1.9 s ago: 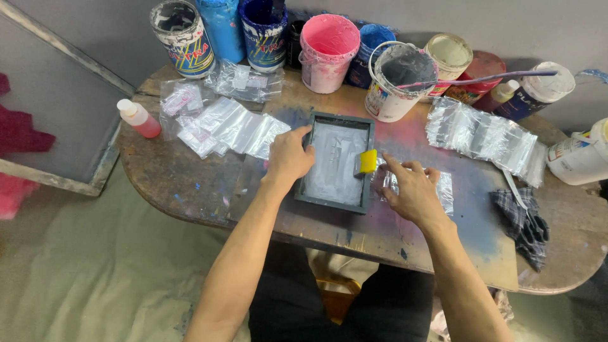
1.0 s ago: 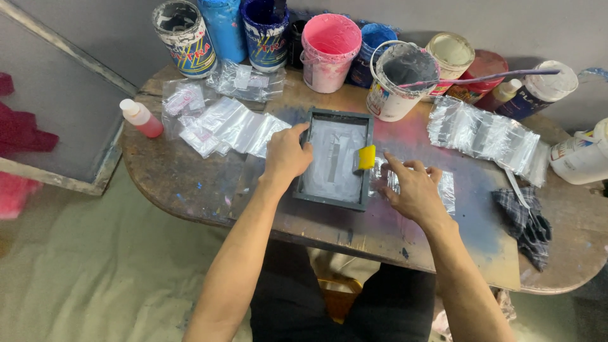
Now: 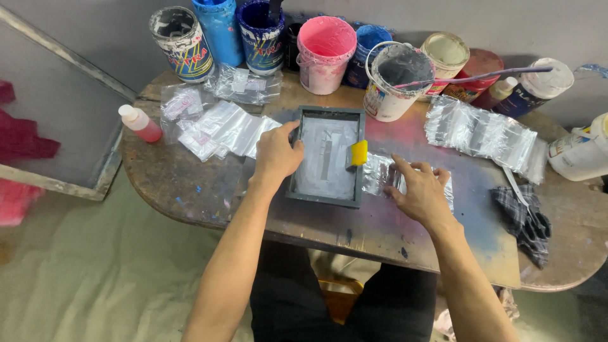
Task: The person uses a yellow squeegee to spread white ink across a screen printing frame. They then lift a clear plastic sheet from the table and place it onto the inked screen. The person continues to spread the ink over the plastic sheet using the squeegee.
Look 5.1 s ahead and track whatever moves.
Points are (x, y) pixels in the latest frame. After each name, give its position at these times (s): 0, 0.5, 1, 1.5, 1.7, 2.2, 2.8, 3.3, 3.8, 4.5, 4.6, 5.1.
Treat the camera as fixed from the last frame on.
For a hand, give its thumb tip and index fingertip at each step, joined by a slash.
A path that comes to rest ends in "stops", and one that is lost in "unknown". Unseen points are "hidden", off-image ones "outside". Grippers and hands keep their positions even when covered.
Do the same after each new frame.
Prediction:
small black screen printing frame: (327, 157) (319, 165) (318, 171) (316, 172) (318, 173) (313, 178) stops
strip of clear plastic bags: (397, 178) (393, 171) (393, 168) (398, 171) (398, 171) (398, 171) (400, 173) (399, 173) (414, 171) (496, 139) stops
left hand: (297, 142)/(295, 124) (290, 153)/(289, 134) (290, 159)/(288, 140) (289, 157)/(287, 139) (291, 158)/(290, 138) (287, 161)/(287, 141) (308, 138)/(306, 126) (355, 135)/(357, 137) (367, 135)/(368, 137) (429, 115)/(435, 114) (439, 111)/(444, 110) (452, 103)/(454, 99)
right hand: (392, 191)/(394, 157) (400, 188)/(404, 154) (409, 187)/(413, 153) (433, 168)/(443, 141) (447, 169)/(458, 145) (459, 173)/(470, 149) (463, 182)/(464, 176) (454, 181)/(457, 173) (471, 180)/(472, 177) (574, 160)/(573, 156) (577, 158)/(576, 152) (578, 151)/(582, 146)

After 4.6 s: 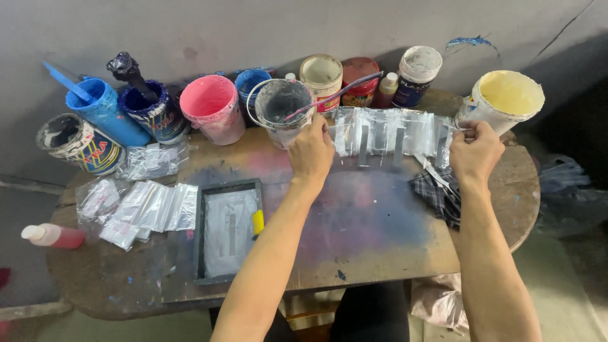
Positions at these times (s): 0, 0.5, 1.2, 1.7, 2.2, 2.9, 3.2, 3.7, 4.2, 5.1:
small black screen printing frame: (229, 231) (229, 231) (229, 231) (229, 231) (229, 231) (225, 238) (274, 222) (367, 211) stops
yellow squeegee: (257, 222) (257, 222) (257, 222) (257, 222) (257, 222) (255, 227) (305, 210) (398, 204) (403, 206) (388, 212)
left hand: (323, 132)/(323, 131) (340, 117)/(338, 114) (339, 126)/(340, 125) (312, 172)/(308, 178) (206, 208)/(207, 205) (183, 217)/(191, 223) (228, 203)/(233, 208) (325, 193)/(327, 191) (322, 199)/(320, 194) (187, 221)/(175, 216)
right hand: (462, 132)/(459, 127) (469, 121)/(470, 116) (462, 122)/(462, 119) (349, 172)/(356, 183) (278, 203)/(283, 200) (262, 220)/(259, 213) (314, 204)/(307, 197) (409, 194)/(405, 189) (426, 198)/(423, 190) (200, 198)/(203, 188)

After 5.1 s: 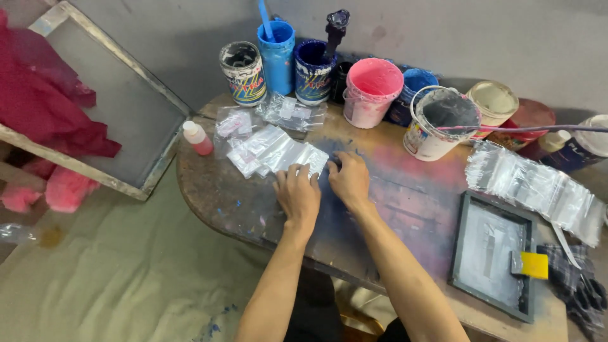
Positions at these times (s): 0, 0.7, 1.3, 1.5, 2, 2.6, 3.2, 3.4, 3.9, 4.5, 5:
left hand: (315, 177)/(308, 168) (315, 176)/(310, 168) (314, 178)/(309, 169) (314, 178)/(309, 169) (314, 178)/(309, 170) (315, 177)/(310, 169) (322, 174)/(316, 172) (335, 180)/(326, 188) (329, 180)/(325, 184) (324, 167)/(311, 161) (315, 164)/(313, 162)
right hand: (331, 163)/(335, 155) (324, 158)/(329, 154) (317, 157)/(324, 152) (313, 156)/(323, 145) (313, 155)/(318, 147) (315, 152)/(317, 149) (317, 146)/(322, 150) (319, 141)/(322, 150) (320, 142)/(321, 151) (316, 135)/(312, 151) (319, 144)/(312, 153)

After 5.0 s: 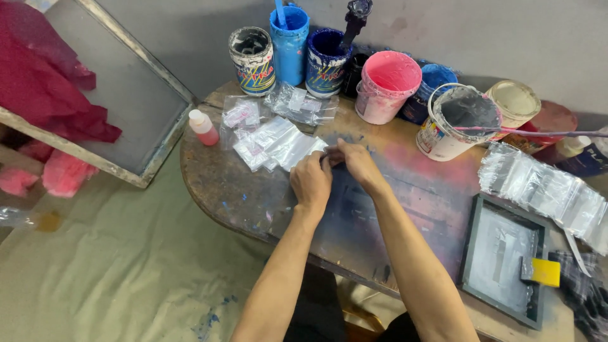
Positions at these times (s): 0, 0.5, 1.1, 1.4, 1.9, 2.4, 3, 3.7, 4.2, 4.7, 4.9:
strip of clear plastic bags: (295, 145) (298, 147) (296, 145) (299, 149) (312, 157) (327, 157) (365, 182) (370, 188) (382, 168) (388, 184) (392, 185)
left hand: (325, 160)/(323, 159) (306, 151)/(306, 150) (316, 146)/(315, 145) (332, 158)/(330, 156) (357, 209)/(358, 199) (372, 182)/(352, 161) (336, 161)/(322, 157) (304, 144)/(297, 136) (301, 134)/(291, 131) (321, 155)/(314, 153) (341, 155)/(332, 154)
right hand: (331, 140)/(323, 149) (320, 166)/(318, 155) (315, 167)/(315, 156) (326, 145)/(328, 152) (339, 146)/(338, 151) (356, 149)/(355, 152) (414, 196)/(412, 199) (449, 217)/(444, 221) (454, 221)/(451, 221) (442, 223)/(441, 221) (448, 223)/(447, 219)

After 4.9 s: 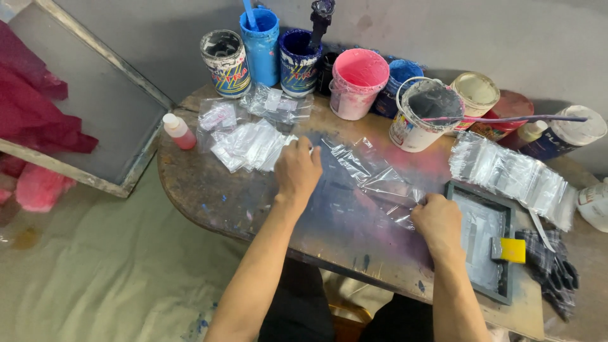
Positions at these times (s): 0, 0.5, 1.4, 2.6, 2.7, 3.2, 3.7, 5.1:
small black screen printing frame: (480, 241) (480, 241) (480, 241) (450, 219) (441, 218) (428, 214) (427, 215) (432, 214)
yellow squeegee: (509, 250) (509, 250) (509, 250) (509, 250) (509, 250) (509, 250) (509, 250) (494, 217)
strip of clear plastic bags: (369, 177) (368, 180) (364, 193) (367, 197) (367, 197) (367, 198) (366, 199) (347, 193)
left hand: (317, 150)/(309, 150) (352, 190)/(351, 176) (387, 216)/(384, 198) (394, 211)/(401, 192) (386, 208)/(388, 189) (367, 206)/(369, 187) (363, 205)/(364, 188) (403, 206)/(405, 187)
right hand: (424, 209)/(423, 207) (427, 211)/(433, 192) (486, 255)/(497, 250) (481, 257)/(485, 253) (471, 255)/(476, 250) (458, 252)/(466, 247) (457, 251)/(466, 246) (464, 225)/(473, 222)

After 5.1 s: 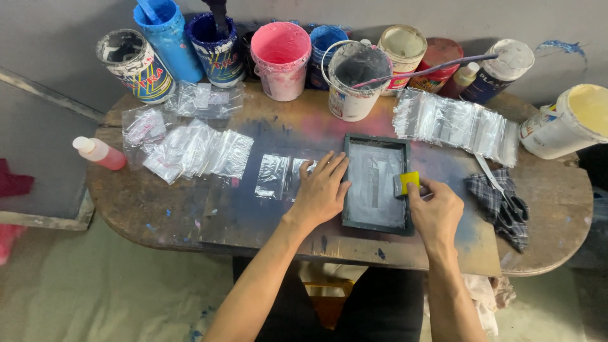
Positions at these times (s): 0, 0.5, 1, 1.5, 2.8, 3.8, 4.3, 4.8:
yellow squeegee: (408, 183) (377, 167) (340, 176) (324, 180) (312, 193) (288, 192) (258, 201) (278, 206)
right hand: (412, 185)/(421, 180) (400, 174)/(405, 168) (380, 182)/(379, 179) (394, 182)/(393, 180) (393, 196)/(398, 191) (378, 191)/(375, 191) (390, 188)/(387, 186) (382, 200)/(381, 200)

